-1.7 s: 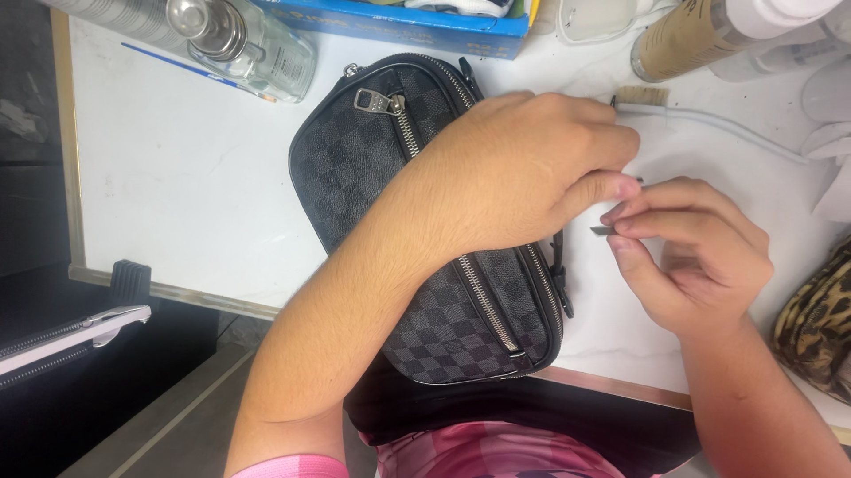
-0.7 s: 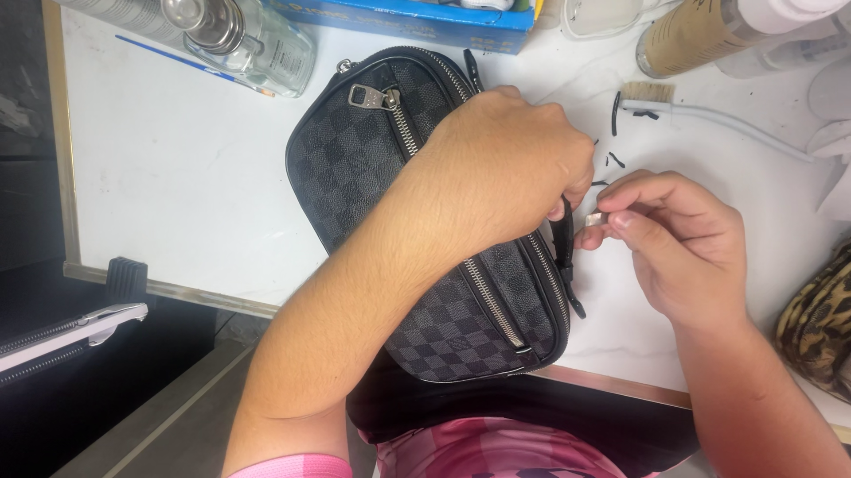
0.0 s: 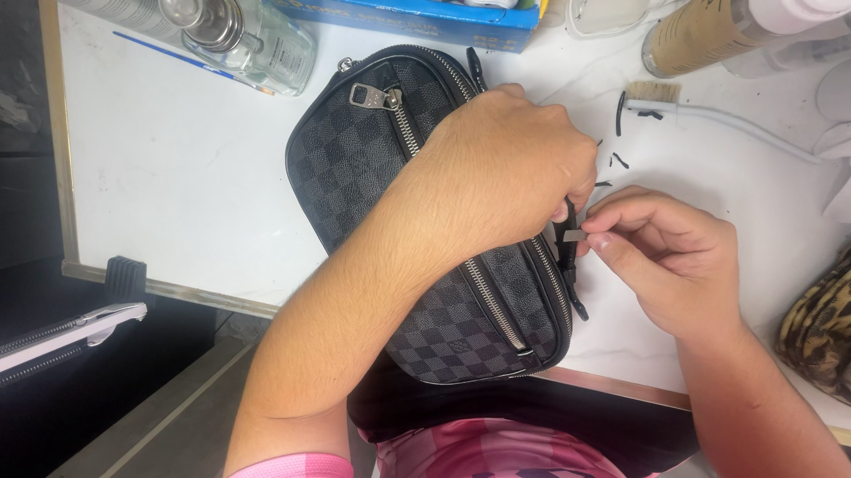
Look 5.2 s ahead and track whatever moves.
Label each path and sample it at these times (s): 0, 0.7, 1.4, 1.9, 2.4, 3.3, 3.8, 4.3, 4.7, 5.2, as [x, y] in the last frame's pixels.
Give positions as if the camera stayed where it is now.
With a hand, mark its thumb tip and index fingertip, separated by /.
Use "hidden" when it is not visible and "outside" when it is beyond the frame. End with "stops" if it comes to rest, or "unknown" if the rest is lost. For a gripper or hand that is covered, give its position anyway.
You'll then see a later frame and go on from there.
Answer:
small metal blade: [574, 235] [570, 239] [595, 225] [579, 225] [572, 228] [566, 231] [566, 235] [565, 239] [565, 241] [580, 235]
left hand: [561, 186]/[565, 200] [563, 195]/[569, 204] [568, 186]/[572, 186] [569, 189]/[576, 190] [570, 191]/[578, 192] [565, 191]/[572, 189] stops
right hand: [598, 239]/[593, 224] [600, 243]/[587, 234] [615, 228]/[609, 214] [605, 232]/[598, 219] [599, 234]/[590, 220] [598, 238]/[587, 227] [599, 240]/[583, 231] [597, 242]/[582, 234] [594, 246]/[582, 238] [610, 241]/[601, 228]

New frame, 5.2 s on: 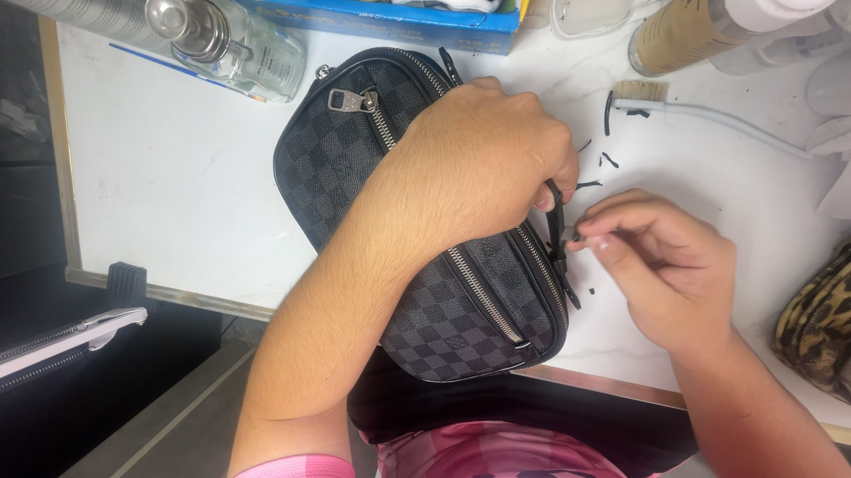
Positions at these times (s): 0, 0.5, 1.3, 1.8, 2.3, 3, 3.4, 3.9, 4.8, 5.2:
small metal blade: [569, 235] [607, 211] [571, 228] [579, 211] [577, 210] [576, 210] [572, 214] [572, 212] [566, 220] [564, 230]
left hand: [555, 193]/[563, 185] [563, 200]/[562, 199] [554, 180]/[575, 182] [558, 173]/[574, 169] [570, 178]/[587, 158] [568, 170]/[587, 157] [566, 170]/[584, 159] [567, 170]/[586, 160] [564, 170]/[580, 162] [566, 168]/[584, 155]
right hand: [599, 240]/[590, 228] [626, 206]/[624, 197] [597, 232]/[594, 217] [603, 220]/[603, 200] [602, 219]/[599, 202] [602, 212]/[598, 201] [599, 217]/[592, 207] [596, 212]/[594, 204] [594, 223]/[587, 213] [591, 231]/[583, 223]

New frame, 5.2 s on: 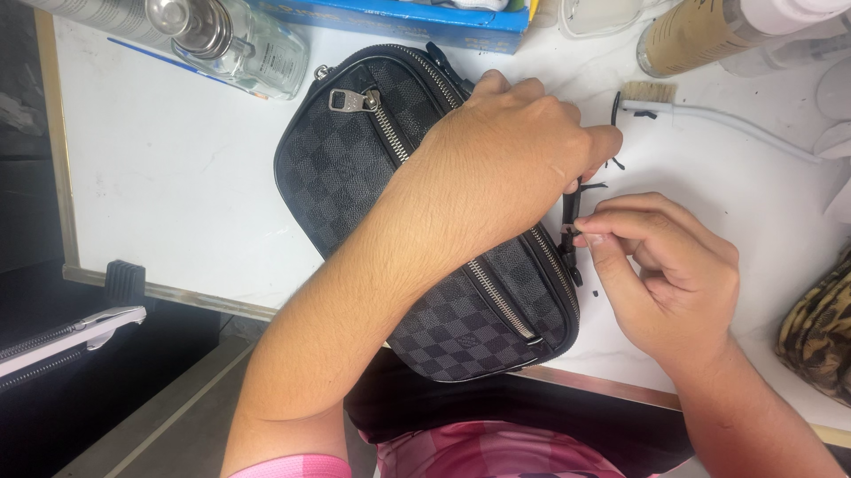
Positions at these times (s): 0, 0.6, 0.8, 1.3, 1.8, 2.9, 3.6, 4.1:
black checkered zip bag: [425, 215] [423, 217] [435, 219] [448, 250] [504, 316] [507, 282] [508, 272] [505, 271]
small metal blade: [568, 228] [600, 204] [616, 212] hidden hidden hidden hidden hidden
left hand: [572, 166]/[589, 153] [563, 181]/[588, 159] [503, 118]/[521, 102] [446, 156]/[352, 85] [411, 283]/[322, 210] [426, 327]/[421, 280] [443, 334]/[421, 273] [438, 314]/[423, 264]
right hand: [595, 230]/[588, 222] [620, 219]/[613, 198] [633, 225]/[615, 203] [585, 226]/[574, 179] [612, 267]/[603, 184] [586, 338]/[612, 286] [603, 313]/[622, 269] [590, 306]/[620, 271]

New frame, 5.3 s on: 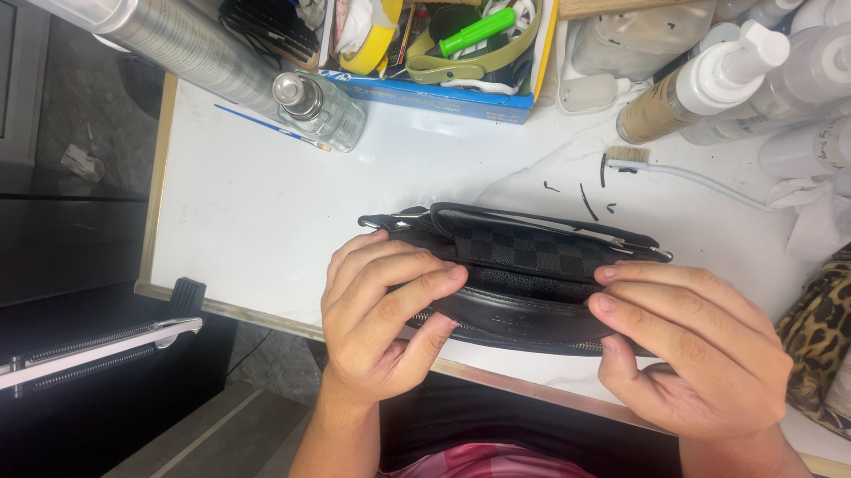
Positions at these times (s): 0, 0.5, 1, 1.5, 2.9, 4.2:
black checkered zip bag: [519, 283] [523, 281] [532, 282] [530, 288] [520, 356] [525, 358]
left hand: [466, 317]/[456, 278] [468, 314]/[455, 273] [465, 302]/[446, 254] [464, 286]/[441, 243] [551, 427]/[581, 366] [559, 385]/[535, 310]
right hand: [605, 311]/[603, 288] [596, 311]/[625, 271] [598, 323]/[633, 271] [590, 319]/[627, 265] [613, 366]/[656, 334] [614, 403]/[619, 344]

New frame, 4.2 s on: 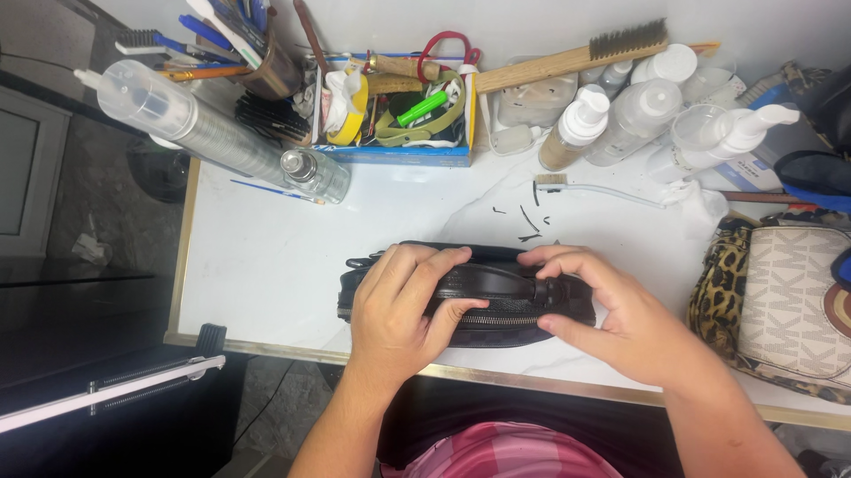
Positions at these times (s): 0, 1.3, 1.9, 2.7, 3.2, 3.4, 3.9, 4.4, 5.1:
black checkered zip bag: [468, 295] [465, 284] [458, 282] [458, 277] [458, 275] [460, 276] [473, 268] [489, 282] [482, 279]
left hand: [488, 301]/[462, 251] [475, 303]/[449, 245] [417, 305]/[358, 269] [401, 298]/[352, 250] [401, 295]/[353, 247] [401, 298]/[362, 252] [408, 261]/[379, 231] [434, 194]/[417, 193] [439, 202]/[415, 176]
right hand: [542, 326]/[537, 281] [559, 300]/[549, 252] [562, 286]/[565, 244] [567, 269]/[584, 244] [565, 266]/[583, 244] [565, 269]/[575, 245] [558, 296]/[586, 218] [588, 287]/[611, 236] [628, 246]/[637, 226]

